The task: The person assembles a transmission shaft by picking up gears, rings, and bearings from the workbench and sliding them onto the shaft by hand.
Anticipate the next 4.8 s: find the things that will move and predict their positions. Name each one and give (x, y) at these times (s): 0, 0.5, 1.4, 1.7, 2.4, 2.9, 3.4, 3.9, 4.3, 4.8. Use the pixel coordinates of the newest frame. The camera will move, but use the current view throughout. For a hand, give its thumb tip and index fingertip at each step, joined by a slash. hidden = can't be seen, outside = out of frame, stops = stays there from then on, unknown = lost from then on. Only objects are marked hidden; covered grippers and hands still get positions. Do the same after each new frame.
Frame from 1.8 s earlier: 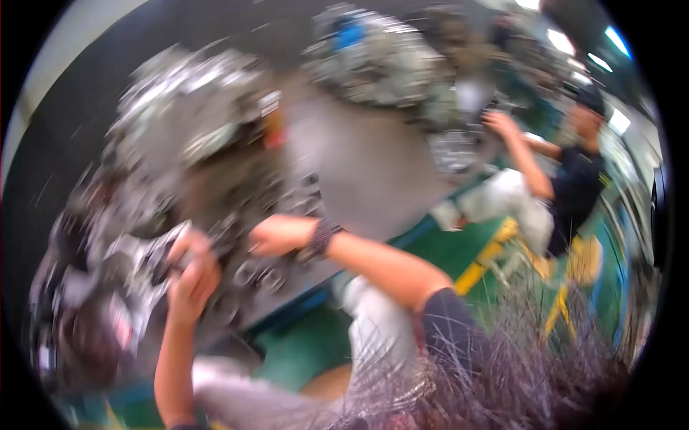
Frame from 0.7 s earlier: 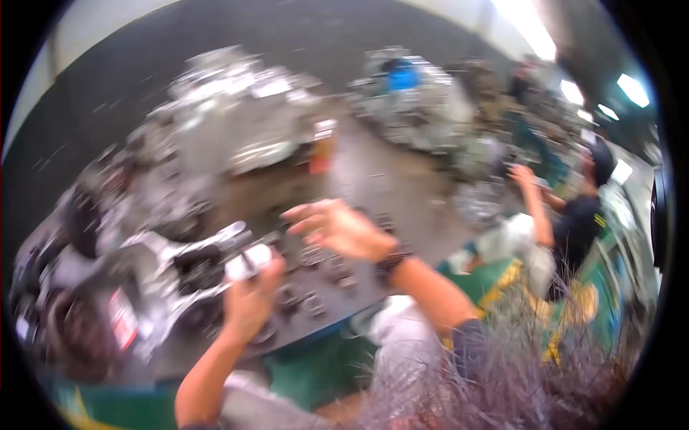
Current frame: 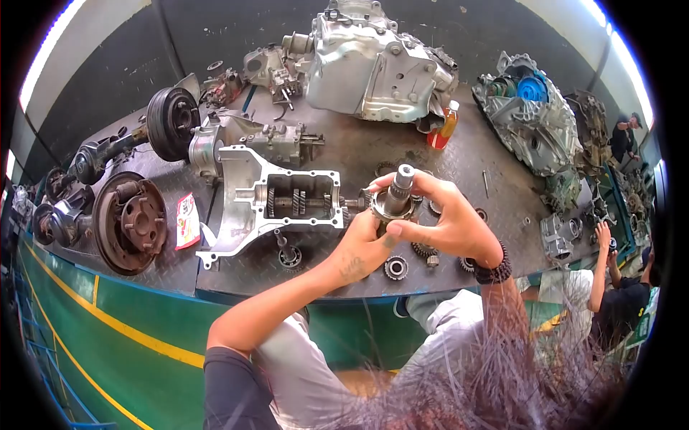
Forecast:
splined steel transmission shaft: (389, 212) (378, 215) (285, 244) (322, 248) (337, 239) (342, 234) (356, 224) (380, 225) stops
brass synchronizer ring: (392, 205) (471, 145) (390, 218) stops
large steel gear: (377, 251) (377, 251) (377, 251) (377, 251) (377, 251) (377, 251) (389, 230) (440, 146) (388, 203) (385, 213)
left hand: (412, 227)/(409, 217) (406, 220)/(394, 224) (255, 218)/(274, 243) (329, 238)/(327, 247) (358, 216)/(355, 230) (378, 220)/(374, 222) (390, 215)/(387, 225) (412, 223)/(401, 227) (401, 236)/(400, 218) (402, 238)/(402, 215)
right hand: (392, 230)/(381, 182) (480, 155)/(472, 129) (410, 237)/(404, 222) (413, 242)/(408, 233) (401, 282)/(396, 257) (380, 266)/(374, 231) (397, 218)/(376, 214) (447, 180)/(438, 98) (390, 238)/(365, 146) (389, 251)/(363, 177)

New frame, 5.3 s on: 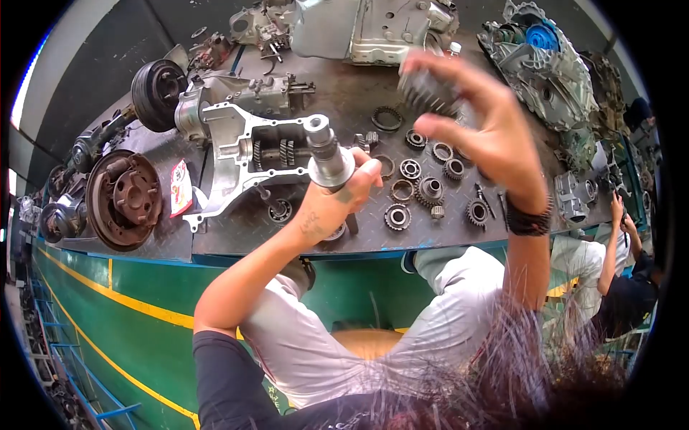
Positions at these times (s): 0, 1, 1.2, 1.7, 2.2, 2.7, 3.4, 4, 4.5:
splined steel transmission shaft: (335, 176) (326, 186) (323, 183) (330, 177) (328, 172) (351, 167) (344, 165) (339, 167) (348, 156)
large steel gear: (431, 88) (372, 200) (372, 200) (372, 200) (372, 200) (372, 200) (372, 200) (372, 203) (408, 124)
left hand: (378, 166)/(373, 181) (368, 175)/(361, 190) (364, 171)/(359, 186) (372, 167)/(367, 182) (369, 160)/(365, 178) (386, 175)/(387, 161) (385, 165)/(383, 177) (377, 164)/(373, 173) (382, 155)/(377, 167)
right hand: (420, 129)/(416, 64) (430, 203)/(458, 206) (437, 214)/(457, 210) (396, 155)/(362, 129) (390, 109)/(390, 96) (365, 161)/(347, 90) (398, 120)/(381, 98) (371, 215)/(359, 182) (428, 113)/(398, 107)

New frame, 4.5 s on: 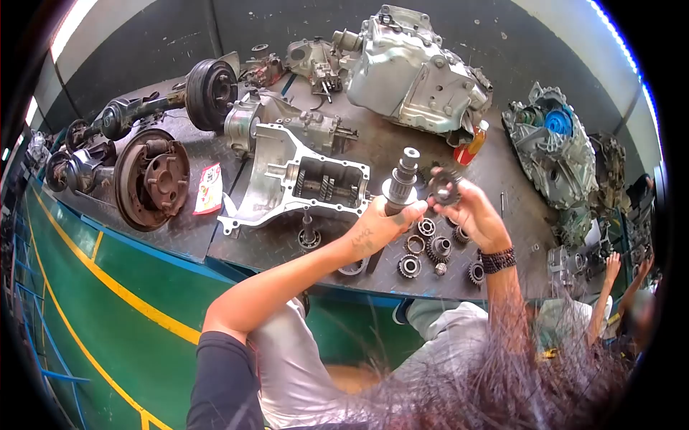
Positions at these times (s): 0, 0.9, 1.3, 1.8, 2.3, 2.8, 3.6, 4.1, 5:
splined steel transmission shaft: (395, 203) (407, 217) (404, 218) (404, 218) (389, 211) (389, 208) (401, 220) (402, 219) (393, 215)
large steel gear: (445, 188) (421, 200) (417, 203) (411, 204) (391, 200) (390, 196) (409, 208) (410, 207) (395, 203)
brass synchronizer ring: (416, 244) (416, 244) (416, 244) (416, 244) (416, 244) (414, 244) (422, 195) (418, 197) (488, 191)
left hand: (423, 209)/(415, 217) (431, 227)/(432, 221) (430, 233)/(432, 218) (431, 223)/(431, 212) (424, 217)/(418, 217) (423, 214)/(418, 213) (429, 231)/(432, 202) (429, 229)/(431, 195) (426, 221)/(421, 221)
right hand: (463, 182)/(438, 172) (427, 231)/(419, 136) (428, 232)/(413, 137) (434, 240)/(449, 159) (440, 259)/(429, 245) (424, 255)/(412, 239) (435, 216)/(419, 159) (423, 221)/(414, 171) (498, 183)/(474, 177)

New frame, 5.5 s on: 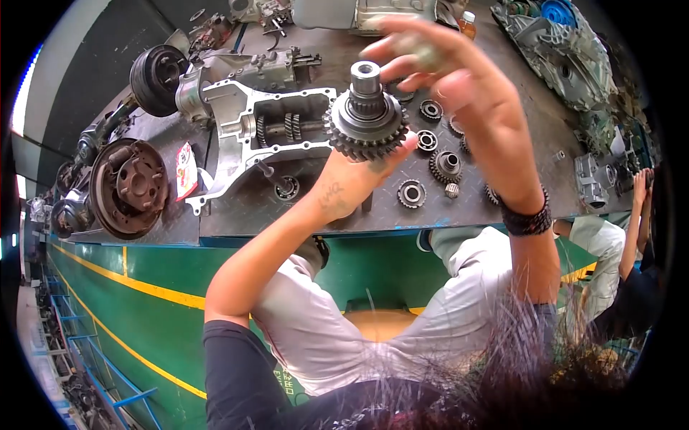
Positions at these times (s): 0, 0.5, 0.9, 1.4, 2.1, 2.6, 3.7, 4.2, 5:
splined steel transmission shaft: (367, 140) (362, 143) (365, 140) (363, 131) (364, 134) (381, 135) (379, 133) (373, 142) (364, 137)
large steel gear: (367, 126) (361, 127) (368, 124) (364, 118) (365, 120) (386, 119) (380, 118) (377, 124) (363, 127)
brass synchronizer ring: (421, 54) (362, 104) (361, 104) (361, 102) (360, 104) (384, 108) hidden hidden hidden
splined synchronizer hub: (411, 193) (411, 193) (411, 193) (411, 193) (444, 127) (364, 46) (371, 94) (382, 99) (361, 105)
left hand: (409, 149)/(403, 147) (401, 146)/(392, 135) (403, 146)/(397, 129) (409, 141)/(401, 148) (406, 143)/(404, 138) (418, 150)/(414, 137) (407, 148)/(407, 126) (408, 156)/(402, 159) (405, 159)/(404, 154)
right hand: (451, 88)/(388, 31) (366, 144)/(324, 89) (373, 144)/(330, 62) (439, 179)/(430, 163) (466, 127)/(420, 110) (348, 76)/(335, 13) (333, 121)/(334, 48) (413, 123)/(364, 27) (413, 144)/(407, 122)

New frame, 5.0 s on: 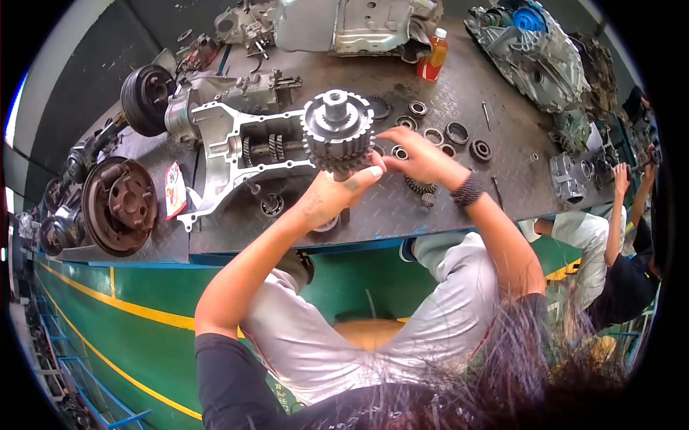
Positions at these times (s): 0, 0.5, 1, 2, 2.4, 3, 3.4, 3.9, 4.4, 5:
splined steel transmission shaft: (341, 154) (331, 157) (317, 157) (335, 157) (339, 154) (348, 155) (352, 160) stops
large steel gear: (340, 145) (328, 146) (313, 147) (333, 142) (337, 139) (351, 138) (355, 146) (350, 150) stops
splined synchronizer hub: (338, 125) (321, 124) (302, 126) (329, 121) (335, 117) (352, 117) (362, 115) stops
steel synchronizer sleeve ring: (324, 219) (324, 219) (325, 218) (426, 123) (430, 114) (367, 57) (342, 114) (339, 115) (342, 122) (347, 122)
left hand: (379, 172)/(378, 168) (379, 173)/(379, 166) (371, 175)/(376, 166) (379, 171)/(381, 164) (380, 168)/(381, 164) (385, 171)/(387, 166) (385, 173)/(382, 176) (378, 174)/(380, 165) (377, 169)/(385, 136) (382, 174)/(383, 161)
right hand: (387, 159)/(382, 138) (390, 167)/(385, 150) (351, 208)/(334, 204) (447, 108)/(416, 92) (459, 100)/(427, 85) (363, 65)/(351, 13) (323, 163)/(306, 78) (317, 161)/(302, 84) (318, 154)/(321, 73) (337, 168)/(305, 87)

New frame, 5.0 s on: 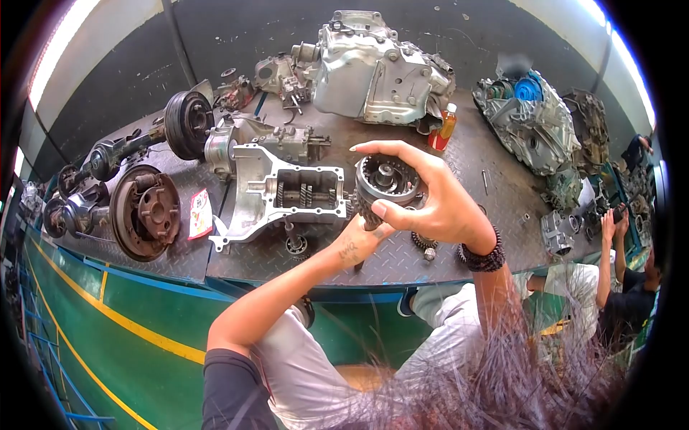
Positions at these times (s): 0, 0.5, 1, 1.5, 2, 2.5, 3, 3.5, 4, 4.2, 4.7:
splined synchronizer hub: (384, 178) (389, 179) (387, 175) (390, 184) (391, 171) (396, 169) (393, 171) (386, 169) (382, 176) (384, 183) (378, 186)
steel synchronizer sleeve ring: (389, 180) (390, 179) (386, 174) (392, 186) (387, 171) (387, 170) (380, 169) (378, 171) (382, 177) (384, 185) (377, 191)
left hand: (398, 224)/(398, 215) (403, 225)/(403, 219) (397, 225)/(396, 217) (400, 224)/(403, 198) (398, 224)/(397, 217) (401, 219)/(396, 206) (403, 222)/(400, 208) (401, 215)/(398, 200) (372, 214)/(350, 152) (369, 218)/(355, 157) (327, 180)/(375, 172)
right hand: (382, 208)/(365, 152) (391, 212)/(365, 147) (360, 192)/(386, 143) (373, 216)/(391, 151) (369, 194)/(382, 140) (376, 197)/(378, 143) (364, 178)/(353, 141) (340, 180)/(356, 126) (362, 206)/(365, 147) (365, 209)/(362, 155) (355, 221)/(366, 133)

